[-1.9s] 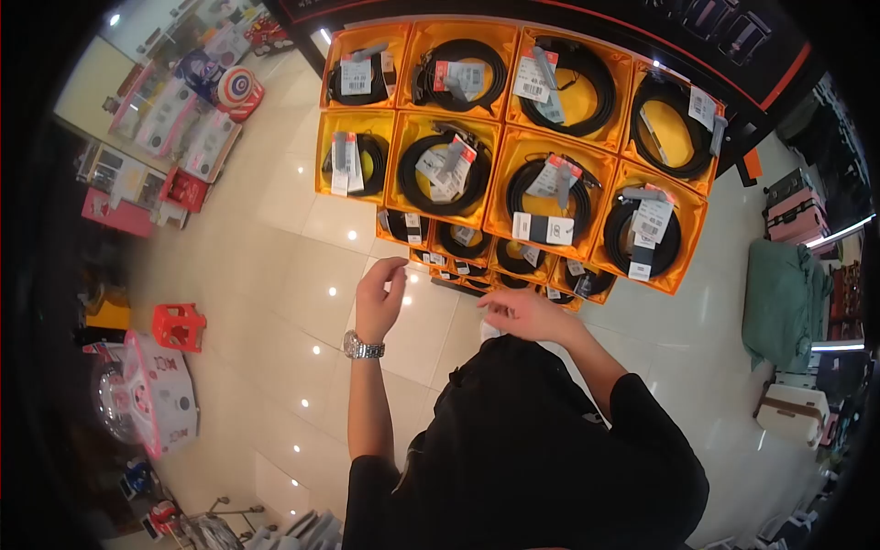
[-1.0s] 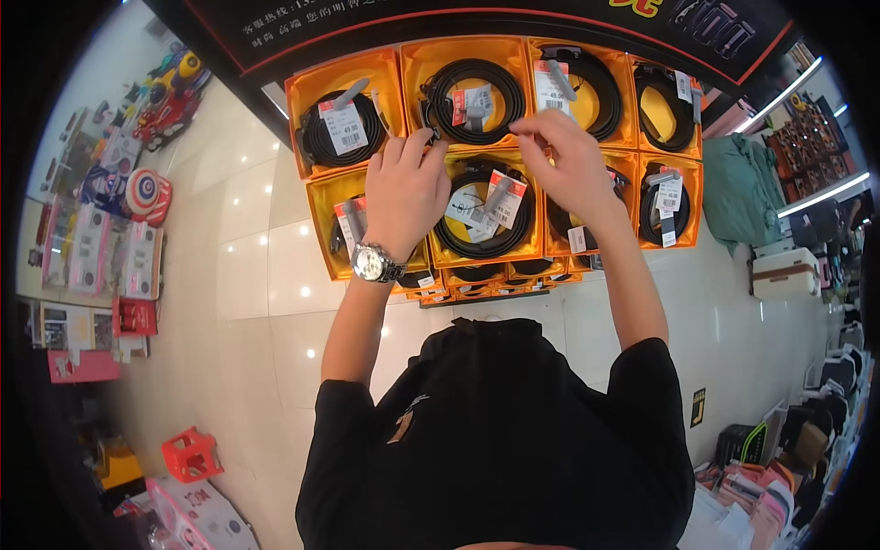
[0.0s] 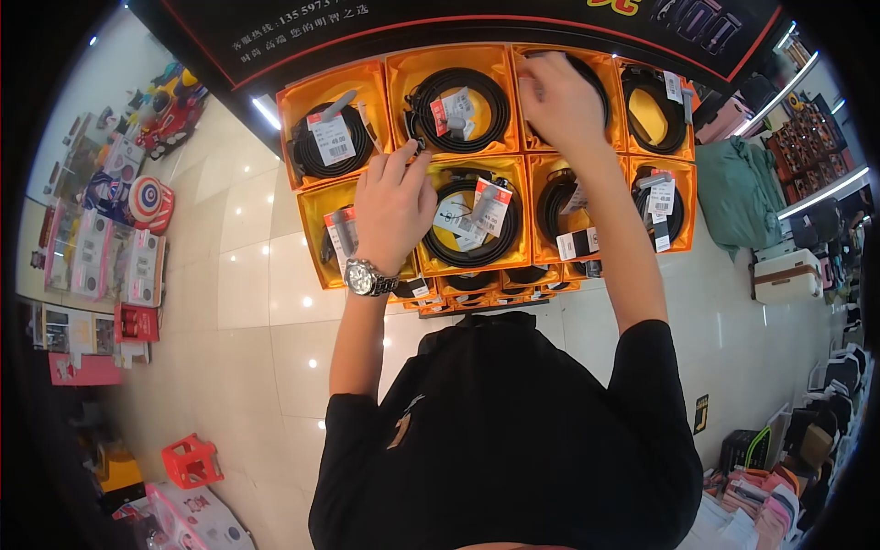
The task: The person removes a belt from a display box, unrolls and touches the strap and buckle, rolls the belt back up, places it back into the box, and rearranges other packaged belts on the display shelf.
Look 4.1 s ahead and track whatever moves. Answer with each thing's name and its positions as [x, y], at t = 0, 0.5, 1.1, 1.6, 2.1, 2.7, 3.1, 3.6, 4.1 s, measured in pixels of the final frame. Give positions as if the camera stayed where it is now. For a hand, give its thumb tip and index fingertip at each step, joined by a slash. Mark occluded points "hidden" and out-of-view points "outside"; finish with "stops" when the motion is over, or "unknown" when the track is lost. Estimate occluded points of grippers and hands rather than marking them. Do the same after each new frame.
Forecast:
black leather belt with buckle and tags: [572, 94] [567, 99] [579, 103] [613, 123] [637, 249] [663, 290] [651, 331] [643, 346] [614, 348]
left hand: [423, 179]/[427, 153] [427, 181]/[431, 155] [436, 210]/[441, 195] [461, 249]/[471, 239] [498, 295]/[510, 285] [659, 336]/[650, 308] [643, 363]/[644, 364] [582, 404]/[606, 391] [570, 381]/[572, 346]
right hand: [528, 80]/[525, 72] [583, 87]/[594, 67] [606, 90]/[625, 77] [641, 106]/[658, 85] [681, 249]/[674, 238] [667, 320]/[693, 285] [658, 355]/[669, 311] [655, 362]/[661, 323] [633, 368]/[639, 333]

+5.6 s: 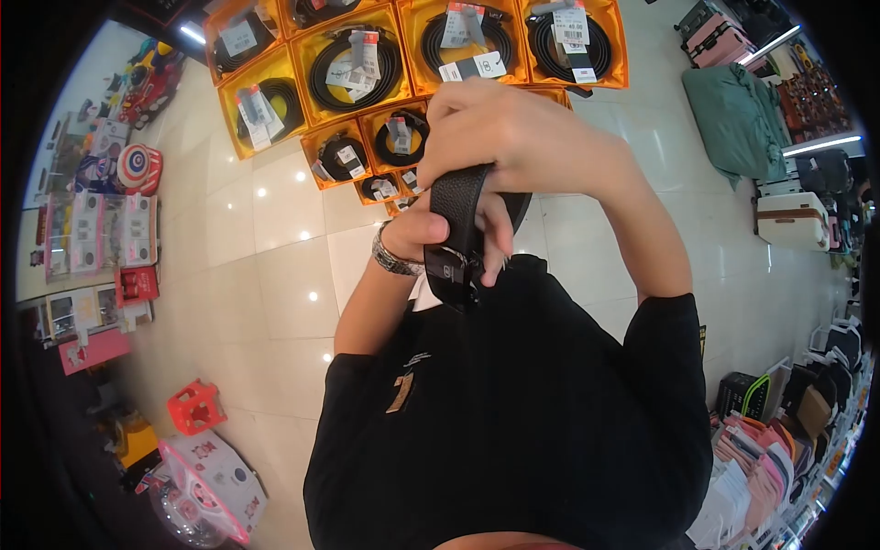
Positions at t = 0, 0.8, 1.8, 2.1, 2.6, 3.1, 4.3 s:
black leather belt with buckle and tags: [461, 227] [395, 199] [445, 214] [456, 206] [457, 223] [453, 212] [431, 202]
left hand: [433, 225]/[509, 211] [368, 203]/[392, 184] [415, 208]/[426, 191] [440, 251]/[402, 206] [434, 270]/[404, 219] [418, 259]/[409, 215] [389, 259]/[401, 238]
right hand: [474, 192]/[438, 177] [439, 228]/[431, 173] [462, 175]/[462, 166] [487, 156]/[484, 158] [481, 171]/[483, 169] [487, 156]/[485, 156] [450, 162]/[441, 141]

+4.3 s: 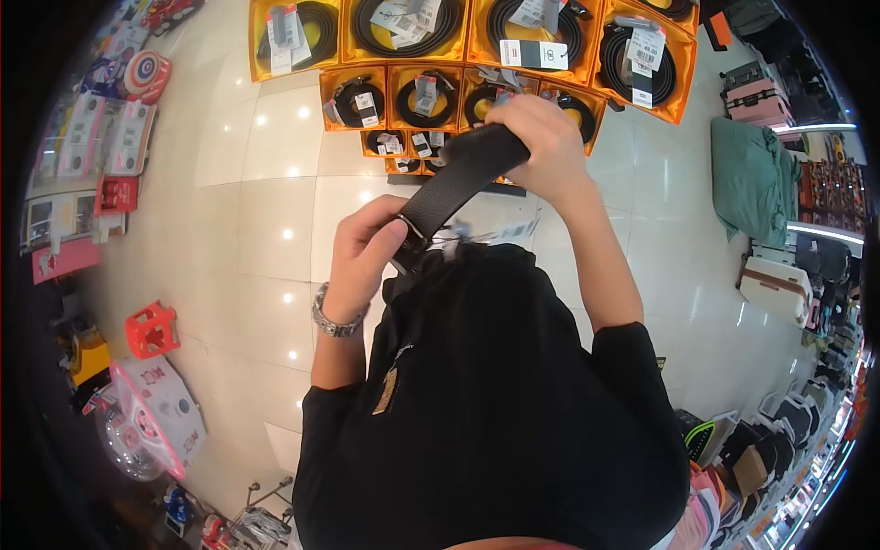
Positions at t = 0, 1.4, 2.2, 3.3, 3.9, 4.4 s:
black leather belt with buckle and tags: [461, 179] [451, 193] [434, 203] [425, 203] [446, 218] [450, 204]
left hand: [401, 230]/[418, 210] [381, 210]/[384, 189] [310, 215]/[309, 211] [359, 209]/[355, 194] [403, 232]/[378, 229] [332, 221]/[319, 225]
right hand: [489, 142]/[490, 118] [513, 186]/[505, 162] [554, 189]/[550, 170] [497, 182]/[493, 160] [507, 195]/[500, 175] [573, 174]/[573, 155]

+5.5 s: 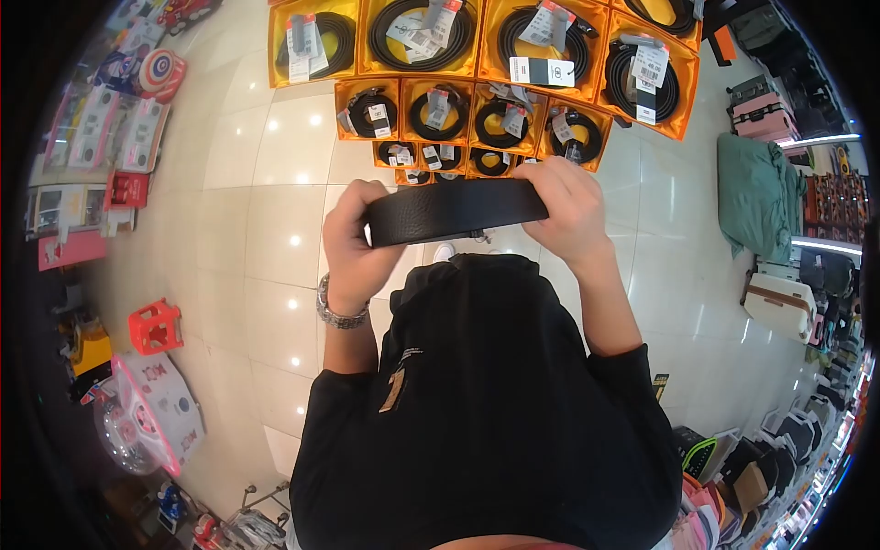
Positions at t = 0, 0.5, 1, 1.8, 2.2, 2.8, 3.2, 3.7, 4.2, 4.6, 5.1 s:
black leather belt with buckle and tags: [457, 210] [468, 206] [477, 210] [462, 125] [370, 195] [401, 184] [450, 192] [502, 213] [573, 199] [646, 214] [691, 233]
left hand: [405, 221]/[390, 210] [367, 207]/[361, 201] [393, 206]/[387, 206] [340, 164]/[373, 185] [288, 130]/[322, 156] [275, 156]/[293, 155] [264, 171]/[281, 169] [276, 183]/[278, 197] [361, 166]/[378, 153] [475, 174]/[487, 155] [585, 264]/[584, 267]
right hand: [523, 197]/[521, 174] [563, 192]/[566, 169] [555, 204]/[560, 178] [590, 130]/[547, 110] [451, 249]/[450, 237] [631, 229]/[628, 238] [734, 240]/[714, 238] [754, 252]/[739, 260] [776, 227]/[751, 232] [736, 190]/[715, 207] [801, 219]/[789, 231]

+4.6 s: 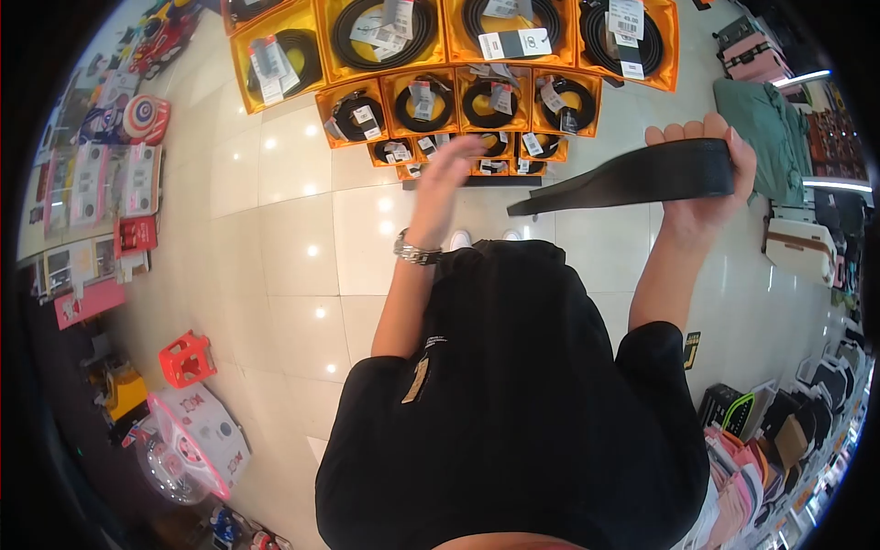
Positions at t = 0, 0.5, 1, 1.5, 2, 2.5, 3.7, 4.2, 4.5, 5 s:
black leather belt with buckle and tags: [646, 176] [698, 190] [700, 222] [706, 233] [701, 226] [711, 214] [703, 222] [699, 218] [695, 217] [693, 207]
left hand: [464, 161]/[475, 139] [592, 236]/[592, 239] [632, 298]/[663, 294] [636, 323]/[685, 302] [622, 297]/[661, 279] [612, 265]/[609, 271] [541, 275]/[586, 264] [533, 274]/[588, 244] [535, 280]/[581, 244] [544, 264]/[571, 237]
right hand: [738, 137]/[719, 158] [811, 161]/[800, 175] [795, 168]/[788, 190] [786, 174]/[772, 194] [772, 170]/[759, 191] [813, 179]/[801, 194] [838, 197]/[837, 199] [838, 187]/[834, 196] [841, 176]/[828, 197] [836, 178]/[832, 192]

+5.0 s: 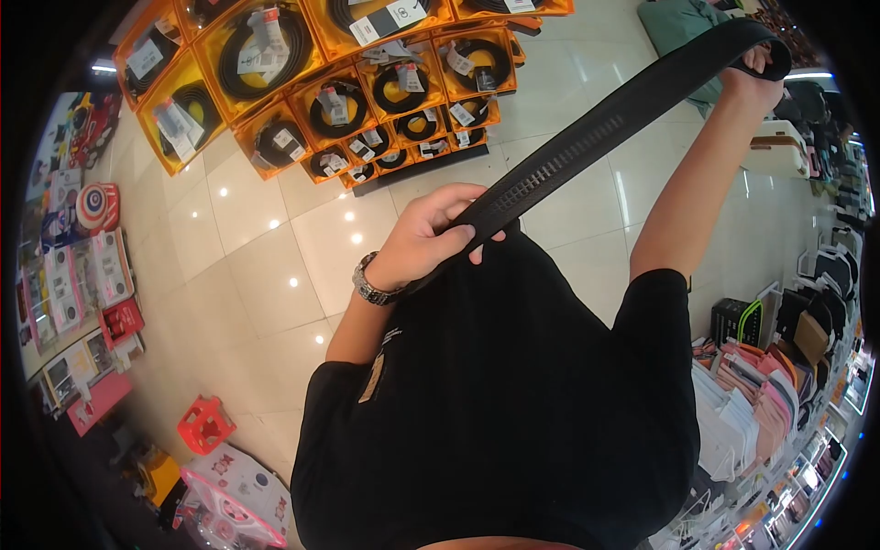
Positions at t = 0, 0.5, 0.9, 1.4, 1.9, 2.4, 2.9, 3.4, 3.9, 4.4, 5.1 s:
black leather belt with buckle and tags: [619, 117] [630, 108] [577, 63] [426, 128] [320, 196] [357, 190] [384, 181] [386, 163] [413, 196] [400, 162] [481, 168]
left hand: [472, 229]/[494, 192] [468, 221]/[474, 217] [429, 175]/[411, 119] [410, 137]/[388, 96] [187, 217]/[178, 206] [268, 220]/[260, 192] [340, 188]/[341, 167] [304, 195]/[299, 170] [361, 248]/[405, 221] [358, 242]/[381, 226] [444, 235]/[462, 204]
right hand: [779, 48]/[779, 62] [788, 52]/[775, 63] [709, 26]/[680, 23] [462, 137]/[447, 146] [480, 209]/[483, 211] [446, 178]/[446, 183] [446, 194]/[449, 191] [480, 167]/[473, 140] [457, 204]/[440, 150] [463, 88]/[471, 58] [503, 108]/[458, 102]

